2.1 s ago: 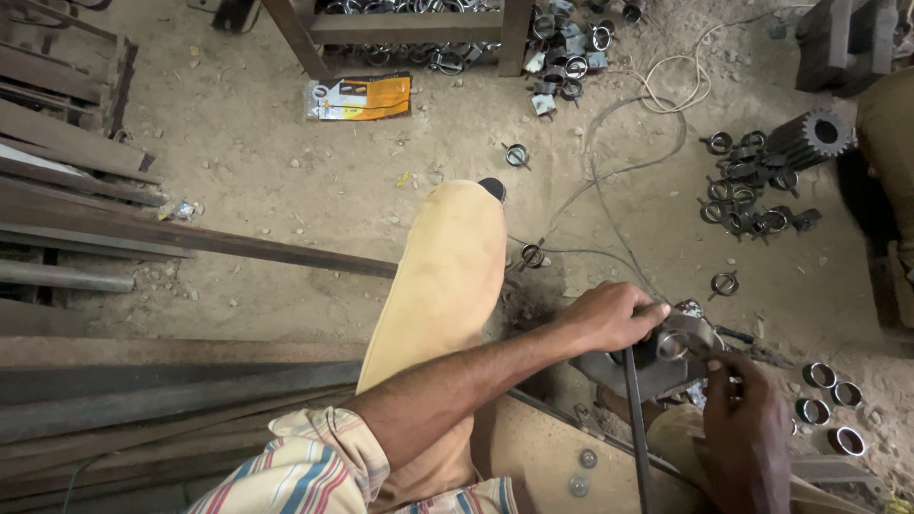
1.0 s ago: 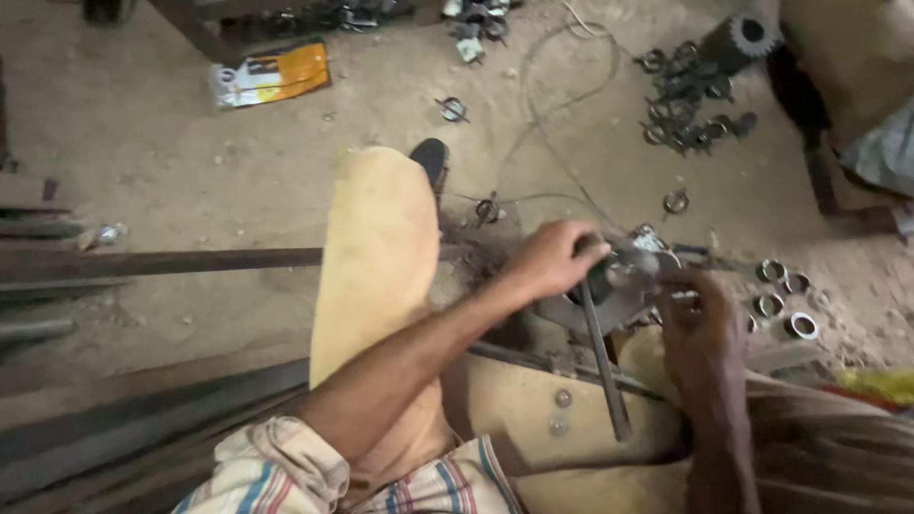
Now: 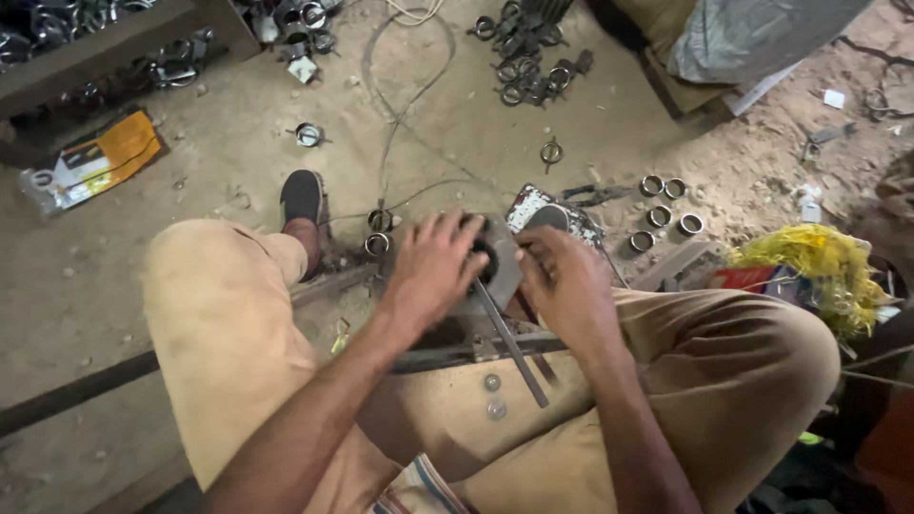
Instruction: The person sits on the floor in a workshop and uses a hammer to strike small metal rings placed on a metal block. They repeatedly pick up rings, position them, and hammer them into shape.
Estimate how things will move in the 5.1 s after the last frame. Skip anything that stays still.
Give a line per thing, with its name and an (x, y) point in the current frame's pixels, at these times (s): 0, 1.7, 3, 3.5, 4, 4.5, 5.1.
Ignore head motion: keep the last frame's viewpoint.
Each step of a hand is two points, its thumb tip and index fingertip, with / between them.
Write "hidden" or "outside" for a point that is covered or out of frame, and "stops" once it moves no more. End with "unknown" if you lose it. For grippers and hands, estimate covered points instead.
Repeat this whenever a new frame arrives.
ball-peen hammer: (504, 331) (504, 331) (504, 331) (508, 343) (505, 286) (490, 275) (491, 254)
metal ring with cross pin: hidden (541, 71) (456, 249) (445, 235) (437, 221) (414, 256) (451, 260)
right hand: (521, 256)/(521, 240) (555, 89)/(554, 90) (492, 260)/(486, 231) (489, 329)/(519, 317) (494, 322)/(514, 302) (504, 310)/(508, 270) (519, 279)/(496, 247)

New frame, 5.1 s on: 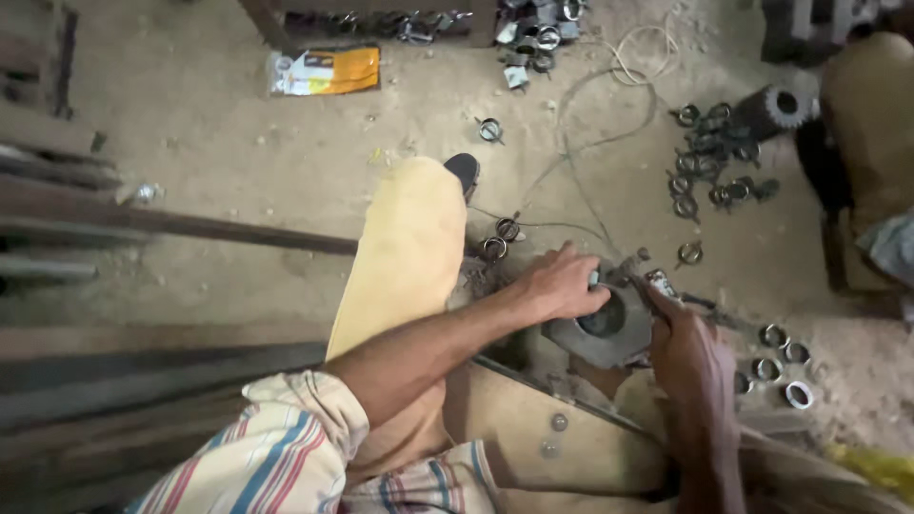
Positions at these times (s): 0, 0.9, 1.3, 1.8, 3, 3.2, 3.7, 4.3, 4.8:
ball-peen hammer: (643, 290) (687, 262) (655, 262) (639, 268) (644, 299) (651, 297) (658, 261) (656, 272) (647, 298)
metal ring with cross pin: (593, 278) (606, 254) (595, 251) (592, 251) (600, 247) (604, 249) (597, 255) (599, 261) (601, 233)
left hand: (602, 295)/(588, 268) (613, 283)/(613, 234) (602, 282)/(599, 238) (600, 280)/(597, 241) (617, 276)/(604, 223) (618, 286)/(606, 233) (607, 285)/(598, 235) (609, 289)/(600, 243) (629, 254)/(597, 220)
right hand: (659, 323)/(649, 287) (694, 304)/(699, 263) (665, 315)/(662, 267) (667, 317)/(666, 273) (655, 326)/(654, 293) (662, 321)/(662, 289) (671, 314)/(667, 266) (682, 328)/(669, 277) (664, 332)/(654, 294)

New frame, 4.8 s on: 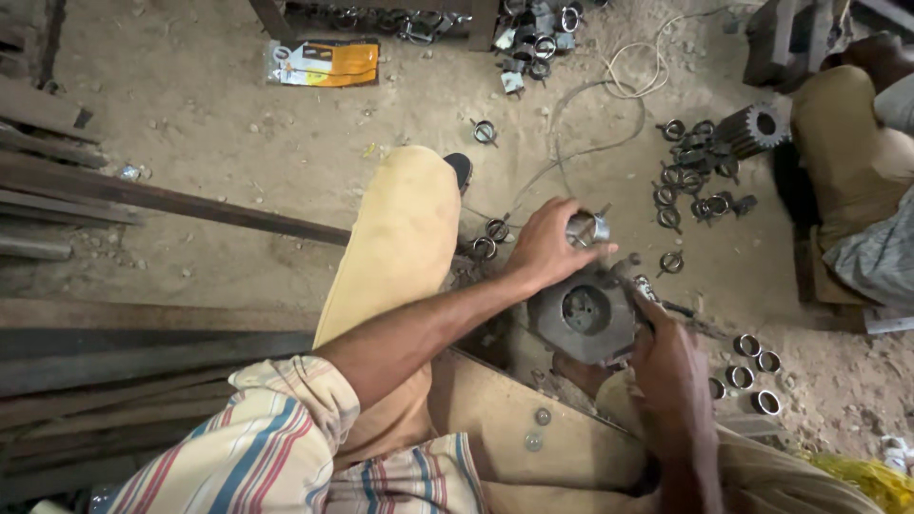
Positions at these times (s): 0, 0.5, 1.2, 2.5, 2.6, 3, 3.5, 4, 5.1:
ball-peen hammer: (630, 290) (628, 293) (669, 260) (644, 266) (663, 269) (649, 268) (688, 264) (632, 263) (667, 271)
metal ring with cross pin: (587, 230) (589, 239) (584, 257) (584, 254) (581, 256) (582, 256) (587, 255) (578, 251) (591, 256)
left hand: (613, 250)/(584, 216) (610, 268)/(582, 224) (593, 286)/(592, 239) (589, 286)/(593, 217) (588, 287)/(592, 217) (589, 288)/(594, 218) (588, 289)/(596, 220) (585, 284)/(591, 215) (594, 287)/(599, 214)
right hand: (645, 325)/(636, 289) (641, 326)/(637, 292) (665, 299)/(668, 296) (651, 304)/(654, 304) (664, 307)/(664, 307) (651, 306)/(651, 308) (662, 316)/(666, 311) (640, 298)/(643, 301) (648, 321)/(653, 302)

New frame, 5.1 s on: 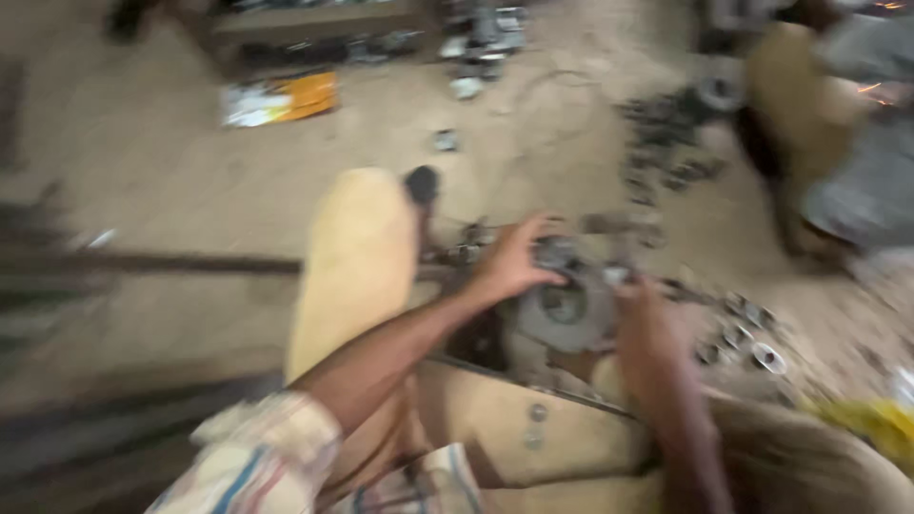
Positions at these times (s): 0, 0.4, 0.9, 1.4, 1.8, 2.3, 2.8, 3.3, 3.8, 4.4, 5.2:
ball-peen hammer: (623, 254) (586, 250) (583, 257) (591, 251) (601, 241) (612, 237) (581, 247) (575, 256) (591, 259) (573, 279) (579, 278)
metal ring with cross pin: (554, 253) (538, 252) (533, 254) (536, 250) (542, 246) (534, 244) (536, 248) (530, 243) (525, 239) (530, 226) (536, 228)
left hand: (563, 282)/(552, 211) (549, 278)/(542, 212) (552, 279)/(548, 216) (551, 277)/(540, 208) (545, 268)/(534, 199) (545, 275)/(541, 209) (547, 273)/(540, 206) (546, 270)/(537, 204) (541, 266)/(530, 201) (558, 235)/(533, 181) (559, 235)/(537, 183)
right hand: (615, 307)/(617, 287) (598, 285)/(608, 292) (591, 287)/(603, 293) (603, 284)/(618, 290) (604, 283)/(614, 259) (607, 275)/(611, 274) (598, 277)/(599, 280) (589, 282)/(592, 277) (595, 282)/(600, 281) (591, 306)/(594, 310) (588, 299)/(597, 312)

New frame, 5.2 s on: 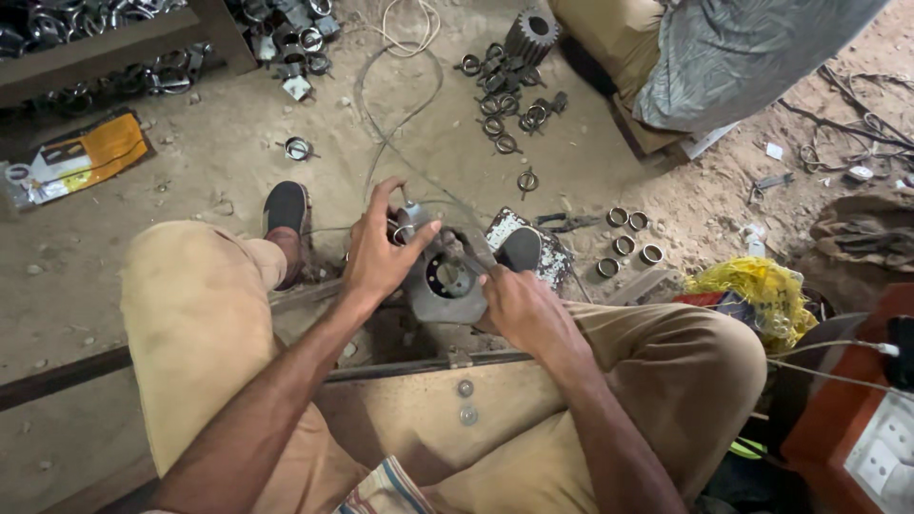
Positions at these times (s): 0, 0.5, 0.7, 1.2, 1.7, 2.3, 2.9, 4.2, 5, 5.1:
ball-peen hammer: (470, 261) (479, 255) (478, 254) (481, 259) (480, 262) (474, 221) (467, 229) (517, 212) (486, 232) (531, 216)
metal ring with cross pin: (413, 224) (403, 226) (406, 223) (417, 232) (416, 229) (420, 240) (424, 245) (430, 243) stops
left hand: (437, 225)/(399, 178) (432, 226)/(391, 183) (434, 226)/(391, 183) (446, 240)/(409, 187) (443, 239)/(393, 186) (442, 264)/(422, 218) (443, 269)/(426, 224) stops
right hand: (483, 280)/(497, 288) (488, 274)/(500, 285) (491, 272)/(502, 279) (509, 314)/(496, 277) (518, 309)/(507, 285) (487, 256)/(495, 244) (487, 259)/(491, 263) (512, 256)/(511, 264) (497, 261)/(502, 265) (523, 257)/(520, 268)

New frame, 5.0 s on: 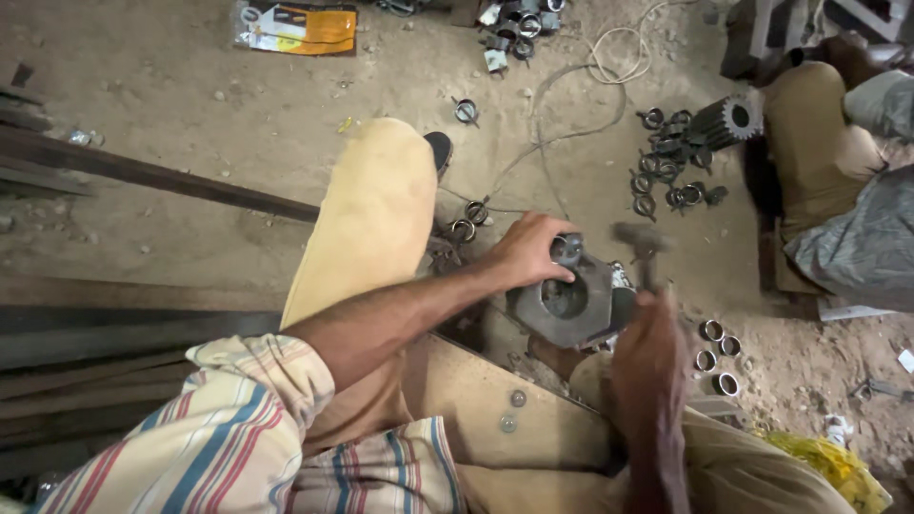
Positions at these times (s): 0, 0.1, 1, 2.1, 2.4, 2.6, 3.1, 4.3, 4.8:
ball-peen hammer: (647, 266) (705, 275) (633, 275) (604, 293) (635, 269) (638, 254) (636, 258) stops
left hand: (571, 277)/(577, 228) (571, 276)/(576, 229) (582, 277)/(577, 232) (581, 261)/(563, 194) (574, 268)/(565, 220) (575, 269)/(569, 221) (572, 272)/(568, 224) (572, 281)/(573, 231) (576, 283)/(576, 234)
right hand: (647, 297)/(639, 303) (678, 307)/(657, 315) (627, 339)/(638, 296) (610, 347)/(615, 324) (625, 308)/(635, 301) (637, 291)/(646, 284) (631, 291)/(636, 286) (640, 298)/(647, 291) (635, 303)/(630, 302)

